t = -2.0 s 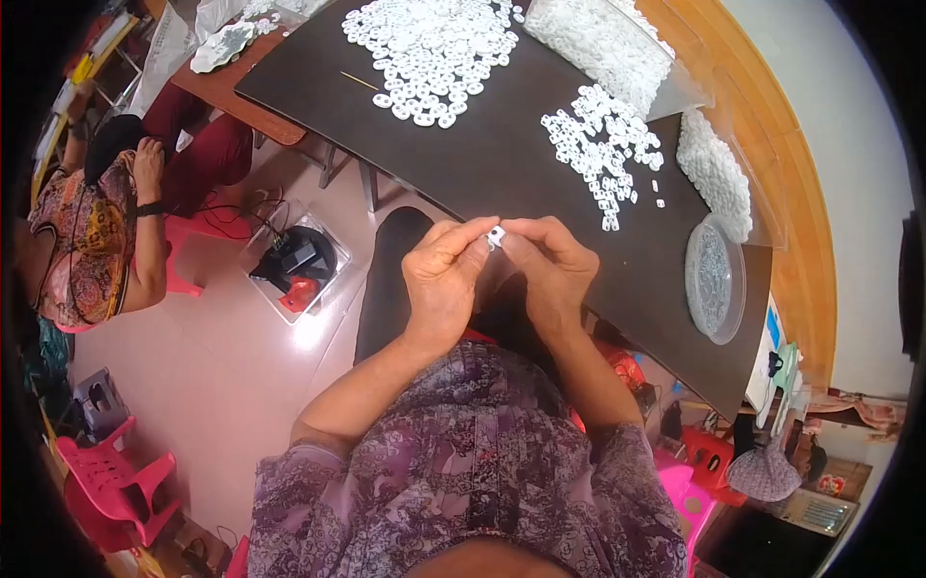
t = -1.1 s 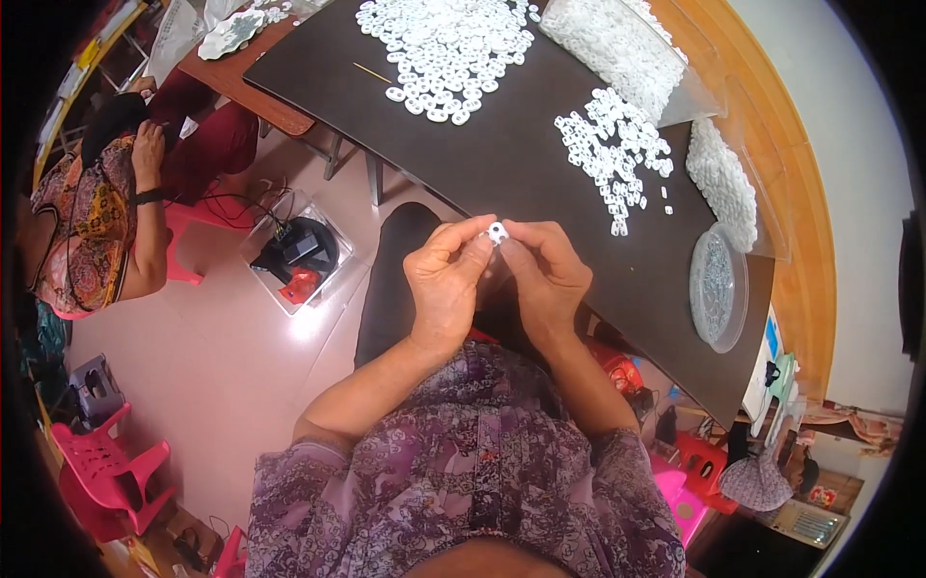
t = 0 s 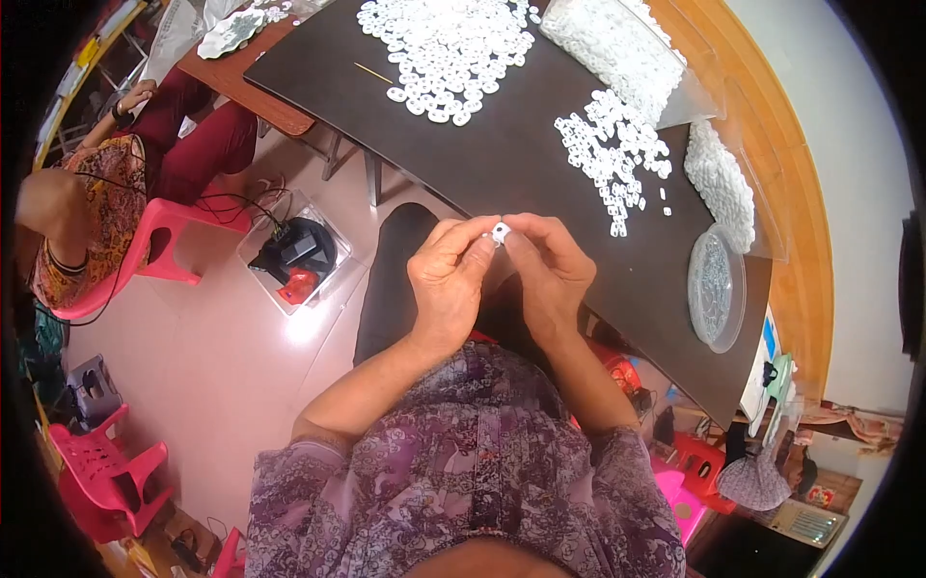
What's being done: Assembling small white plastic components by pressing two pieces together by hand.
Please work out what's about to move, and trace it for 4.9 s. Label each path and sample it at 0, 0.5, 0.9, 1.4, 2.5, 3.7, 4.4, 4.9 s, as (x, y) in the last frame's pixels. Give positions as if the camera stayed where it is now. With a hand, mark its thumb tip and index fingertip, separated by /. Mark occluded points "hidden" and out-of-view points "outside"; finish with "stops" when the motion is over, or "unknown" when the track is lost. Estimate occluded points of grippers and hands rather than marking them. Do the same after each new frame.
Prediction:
white oval plastic shell: (501, 231) (505, 225) (519, 215) (515, 220) (492, 226) (498, 231) (494, 231) (502, 234)
right hand: (517, 237)/(518, 218) (519, 232)/(519, 215) (528, 222)/(527, 201) (523, 219)/(515, 206) (504, 230)/(502, 219) (502, 245)/(504, 216) (495, 245)/(505, 220) (498, 242)/(513, 224)

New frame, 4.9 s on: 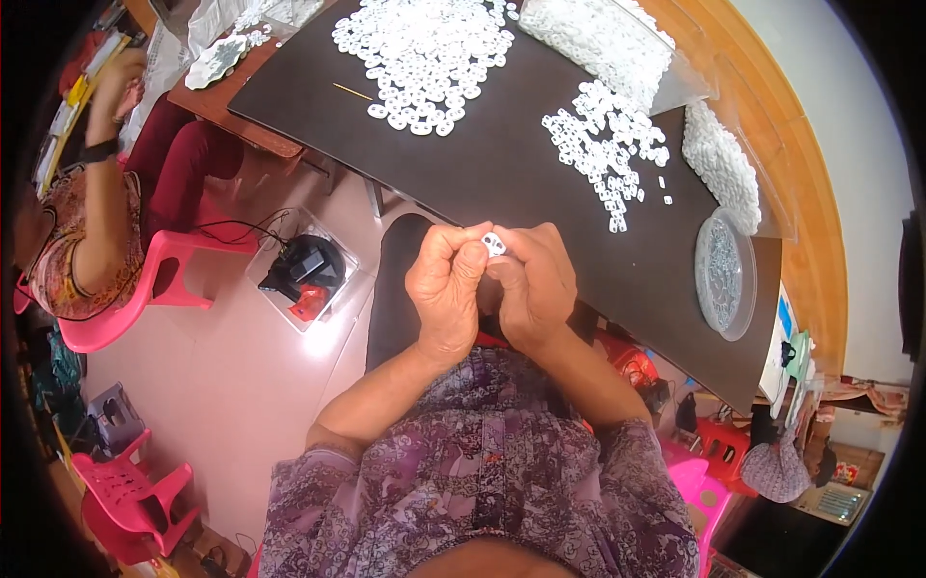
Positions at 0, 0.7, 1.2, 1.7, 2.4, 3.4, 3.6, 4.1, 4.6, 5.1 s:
white oval plastic shell: (493, 244) (657, 193) (774, 128) (746, 133) hidden hidden hidden hidden hidden hidden
small white plastic insert: hidden hidden hidden hidden hidden (539, 189) (545, 204) (534, 210) (524, 216) (518, 220)
left hand: (478, 244)/(484, 234) (532, 225)/(538, 203) (553, 158)/(555, 155) (550, 159)/(550, 157) (551, 165)/(550, 160) (544, 190)/(541, 192) (542, 199)/(543, 202) (532, 208)/(536, 208) (524, 216)/(528, 215) (520, 223)/(524, 218)
right hand: (491, 253)/(503, 234) (672, 205)/(671, 197) (779, 127)/(778, 124) (755, 132)/(753, 132) (649, 180)/(647, 170) (591, 189)/(594, 182) (568, 206)/(573, 187) (554, 216)/(564, 197) (542, 221)/(549, 207) (534, 218)/(533, 219)

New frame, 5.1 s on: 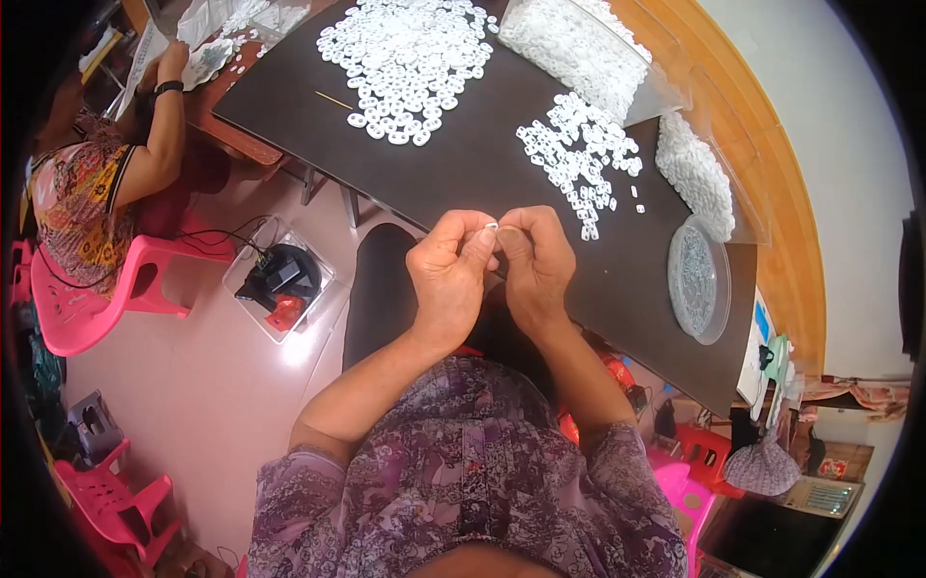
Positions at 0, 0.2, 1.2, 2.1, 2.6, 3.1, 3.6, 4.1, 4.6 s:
small white plastic insert: (491, 227) (490, 226) (509, 224) (510, 225) (510, 225) (511, 224) (506, 216) (495, 217) hidden
white oval plastic shell: hidden hidden hidden hidden hidden (604, 162) (534, 205) (516, 217) (506, 222)
left hand: (492, 229)/(497, 225) (489, 225)/(493, 223) (506, 223)/(509, 222) (506, 222)/(508, 224) (508, 223)/(510, 223) (507, 223)/(509, 222) (503, 214)/(504, 214) (490, 215)/(493, 213) unknown
right hand: (506, 225)/(506, 226) (511, 226)/(506, 224) (641, 213)/(643, 204) (598, 157)/(600, 147) (600, 163)/(598, 152) (602, 165)/(605, 149) (544, 205)/(540, 195) (525, 219)/(525, 206) (521, 211)/(508, 216)

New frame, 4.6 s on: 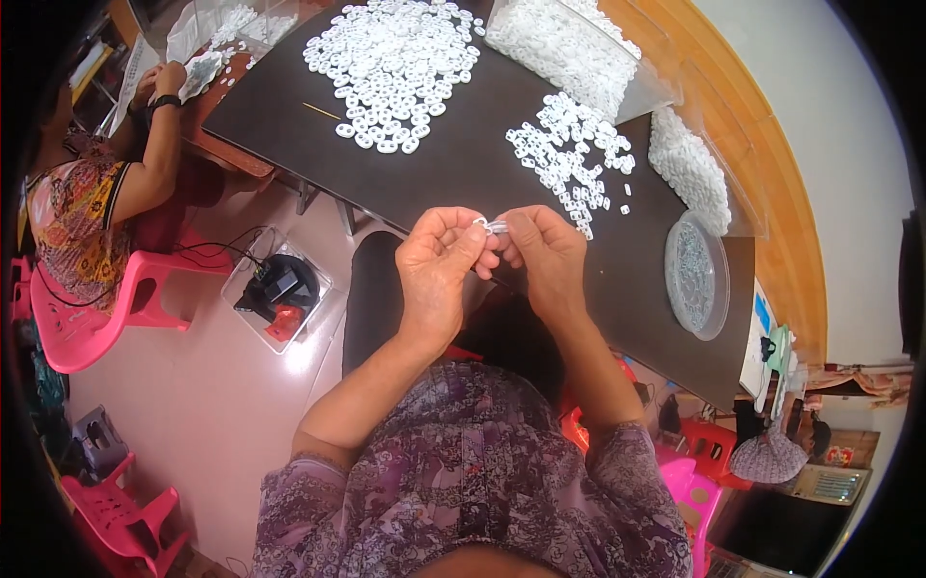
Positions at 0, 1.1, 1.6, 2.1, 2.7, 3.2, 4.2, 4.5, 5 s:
small white plastic insert: hidden (453, 211) (456, 215) (471, 228) (474, 234) (470, 232) hidden hidden hidden
tiny metal spring: hidden (464, 208) (467, 212) (483, 225) hidden hidden hidden hidden hidden
right hand: (512, 216)/(500, 221) (489, 234)/(488, 216) (495, 239)/(492, 217) (511, 221)/(510, 205) (498, 227)/(501, 209) (492, 234)/(495, 217) (487, 245)/(496, 221) (492, 245)/(499, 221) (486, 254)/(500, 233)

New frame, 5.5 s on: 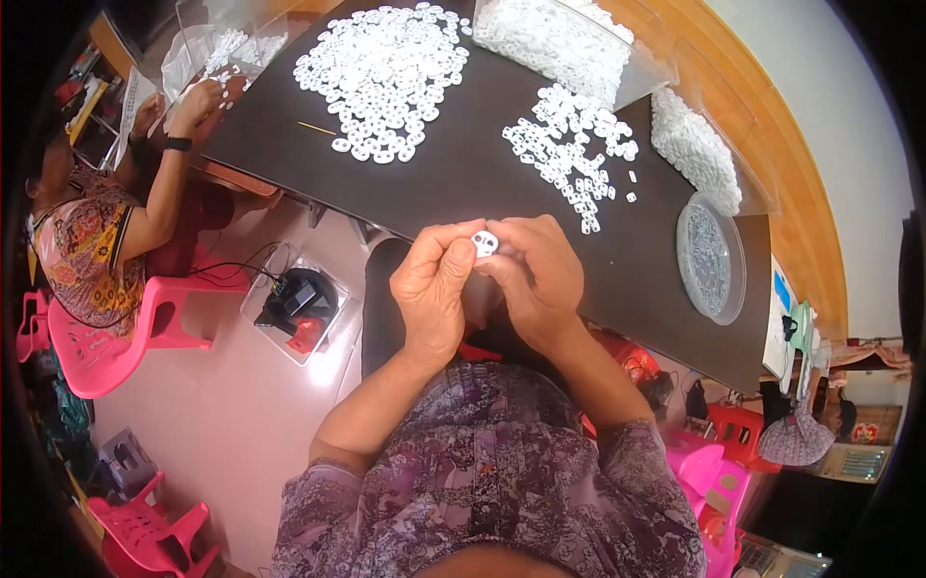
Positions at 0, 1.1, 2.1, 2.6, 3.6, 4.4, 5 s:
white oval plastic shell: (485, 243) (640, 185) (669, 136) hidden hidden hidden hidden
small white plastic insert: (631, 197) hidden hidden hidden hidden (538, 216) (544, 210)
left hand: (467, 242)/(478, 228) (512, 231)/(516, 211) (634, 215)/(632, 212) (578, 254)/(584, 249) (549, 224)/(537, 221) (534, 219)/(528, 219) (538, 212)/(539, 210)
right hand: (487, 254)/(499, 229) (647, 190)/(651, 184) (679, 137)/(678, 130) (578, 144)/(583, 141) (575, 140)/(582, 144) (613, 198)/(612, 198) (637, 219)/(638, 217)

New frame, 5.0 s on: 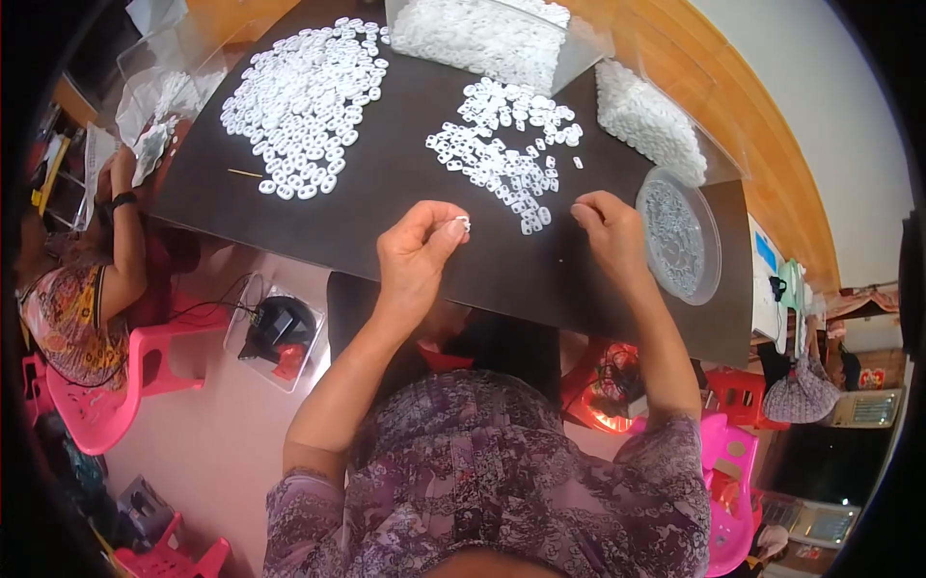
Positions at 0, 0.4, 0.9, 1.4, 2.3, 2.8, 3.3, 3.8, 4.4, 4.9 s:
small white plastic insert: (463, 223) (454, 226) (448, 232) (458, 231) (458, 234) (449, 233) (442, 237) (445, 233) stops
left hand: (462, 224)/(463, 220) (452, 227)/(455, 225) (443, 233)/(445, 231) (457, 230)/(455, 228) (457, 230)/(460, 229) (447, 231)/(452, 232) (442, 239)/(444, 240) (441, 238)/(444, 234) (449, 228)/(451, 225) (450, 231)/(451, 226)
right hand: (581, 207)/(583, 205) (668, 227)/(670, 225) (650, 241)/(653, 240) (665, 236)/(667, 240) (479, 235)/(474, 225) (470, 237)/(464, 230) (457, 240)/(453, 237) (460, 237)/(456, 241) (544, 217)/(550, 214) (544, 218)/(550, 214)

